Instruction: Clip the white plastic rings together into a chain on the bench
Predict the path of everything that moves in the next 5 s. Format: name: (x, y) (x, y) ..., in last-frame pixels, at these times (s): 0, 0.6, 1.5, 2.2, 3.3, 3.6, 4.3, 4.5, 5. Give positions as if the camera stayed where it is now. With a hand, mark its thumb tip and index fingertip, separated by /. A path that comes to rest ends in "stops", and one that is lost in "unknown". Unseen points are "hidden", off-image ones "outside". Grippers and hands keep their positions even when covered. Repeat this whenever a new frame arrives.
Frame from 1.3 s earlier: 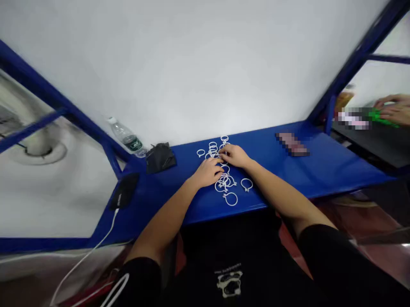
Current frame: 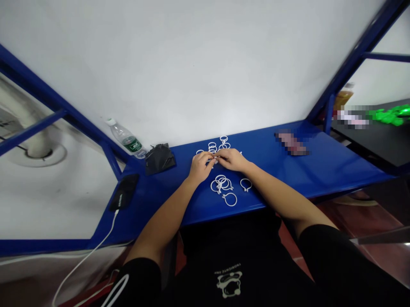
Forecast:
white plastic ring: hidden hidden (224, 185) (224, 185) (224, 185) (224, 185) (216, 161) stops
white plastic ring: (220, 180) (220, 180) (218, 167) (210, 157) (216, 153) hidden hidden hidden hidden
left hand: (214, 159)/(214, 160) (215, 161)/(215, 160) (215, 162)/(216, 163) (208, 156)/(208, 149) (213, 159)/(213, 155) (223, 180)/(223, 174) (212, 161)/(213, 163) (208, 158)/(208, 161) (211, 158)/(212, 156)
right hand: (217, 159)/(211, 157) (221, 153)/(216, 151) (220, 154)/(216, 152) (215, 159)/(212, 158) (223, 151)/(220, 149) (223, 150)/(219, 149) (221, 152)/(217, 152) (215, 160)/(212, 155) (217, 160)/(214, 159)

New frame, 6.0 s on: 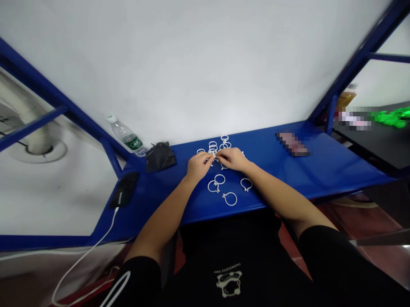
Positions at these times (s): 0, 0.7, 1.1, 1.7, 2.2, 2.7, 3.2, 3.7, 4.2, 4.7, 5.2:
white plastic ring: (213, 186) (213, 186) (213, 186) (213, 186) (213, 186) (213, 186) (213, 175) (211, 157) (214, 158) (213, 156) hidden
white plastic ring: (220, 179) (219, 175) (220, 159) (216, 157) (215, 158) (217, 157) hidden hidden hidden hidden hidden
left hand: (213, 156)/(213, 157) (213, 159)/(215, 157) (216, 160)/(217, 157) (213, 157)/(215, 154) (213, 157)/(214, 157) (213, 159)/(214, 157) (216, 176)/(218, 176) (212, 155)/(213, 154) (215, 158)/(216, 159) (214, 157)/(214, 151) (234, 194)/(231, 187)
right hand: (218, 157)/(215, 157) (218, 170)/(218, 173) (223, 156)/(222, 157) (214, 160)/(213, 156) (216, 158)/(213, 159) (219, 152)/(218, 153) (219, 153)/(222, 155) (215, 159)/(213, 157) (216, 159)/(215, 161) (222, 150)/(220, 151) (224, 148)/(223, 150)

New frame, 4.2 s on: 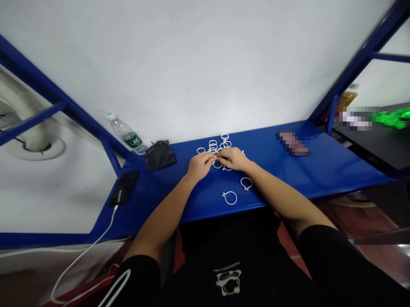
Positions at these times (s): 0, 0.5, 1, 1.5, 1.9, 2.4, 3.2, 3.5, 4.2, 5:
white plastic ring: (231, 198) (231, 198) (232, 196) (215, 159) (215, 159) (215, 155) (215, 158) (214, 157) hidden hidden
white plastic ring: (246, 182) (246, 182) (246, 182) (246, 182) (246, 182) (246, 182) (246, 182) (246, 182) (245, 182) (215, 157)
left hand: (215, 157)/(216, 158) (214, 156)/(214, 150) (234, 193)/(230, 186) (217, 159)/(217, 158) (219, 160)/(215, 160) (216, 156)/(218, 155) (215, 156)/(215, 157) (214, 155)/(215, 153) (244, 195)/(248, 186) (217, 155)/(216, 159)
right hand: (216, 158)/(215, 160) (222, 149)/(220, 150) (224, 147)/(223, 149) (218, 155)/(217, 154) (215, 159)/(215, 158) (219, 154)/(214, 151) (218, 158)/(215, 160) (217, 157)/(215, 158) (222, 150)/(223, 152) (217, 157)/(215, 156)

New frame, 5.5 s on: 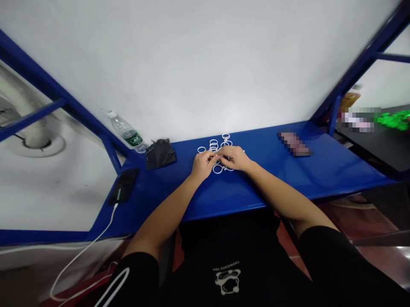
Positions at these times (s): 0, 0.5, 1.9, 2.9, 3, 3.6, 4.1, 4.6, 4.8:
bunch of linked white plastic rings: (217, 152) (217, 152) (215, 149) (214, 147) stops
left hand: (218, 155)/(215, 158) (217, 156)/(214, 163) (216, 160)/(210, 147) (215, 160)/(212, 155) (215, 161)/(212, 154) (213, 155)/(213, 146) (215, 156)/(218, 153) (216, 157)/(218, 155) (217, 158)/(218, 156)
right hand: (219, 157)/(214, 157) (219, 159)/(214, 159) (218, 162)/(217, 144) (222, 155)/(219, 152) (223, 155)/(221, 153) (219, 153)/(218, 154) (216, 159)/(221, 162) stops

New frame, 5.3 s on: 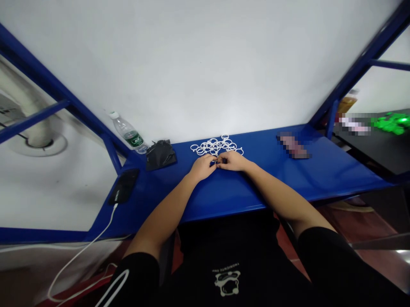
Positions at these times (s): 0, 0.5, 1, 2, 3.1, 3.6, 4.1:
white plastic ring: (217, 161) (217, 160) (218, 161) (221, 174) (223, 182) stops
left hand: (215, 164)/(218, 161) (216, 164)/(219, 160) (216, 158)/(217, 159) (217, 172)/(224, 169) (213, 156)/(216, 153) (212, 157)/(215, 156) (216, 160)/(218, 158)
right hand: (218, 166)/(220, 165) (222, 161)/(222, 162) (219, 157)/(217, 156) (222, 159)/(211, 155) (217, 157)/(215, 155) stops

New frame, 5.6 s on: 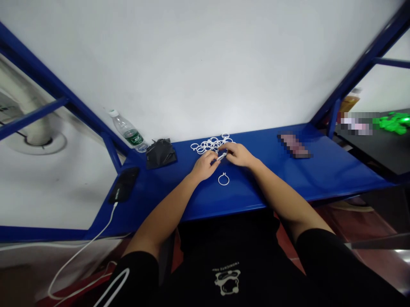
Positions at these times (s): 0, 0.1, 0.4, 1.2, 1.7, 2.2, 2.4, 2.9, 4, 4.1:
white plastic ring: (221, 157) (223, 161) (229, 176) stops
white plastic ring: hidden hidden hidden (220, 154) (218, 156) (217, 156) (217, 159) (222, 163) stops
left hand: (219, 161)/(220, 161) (221, 164)/(222, 164) (230, 179)/(231, 176) (222, 162)/(221, 161) (215, 156)/(218, 152) (215, 157)/(218, 154) (212, 159)/(217, 159) (218, 164)/(224, 162) (221, 163)/(223, 158) (220, 162)/(223, 156)
right hand: (228, 155)/(219, 151) (232, 150)/(225, 144) (232, 154)/(230, 150) (222, 156)/(225, 156) (221, 157)/(224, 160) (221, 157)/(221, 158) (221, 162)/(219, 163) (233, 151)/(232, 149) (221, 157)/(216, 157) (220, 157)/(215, 158)

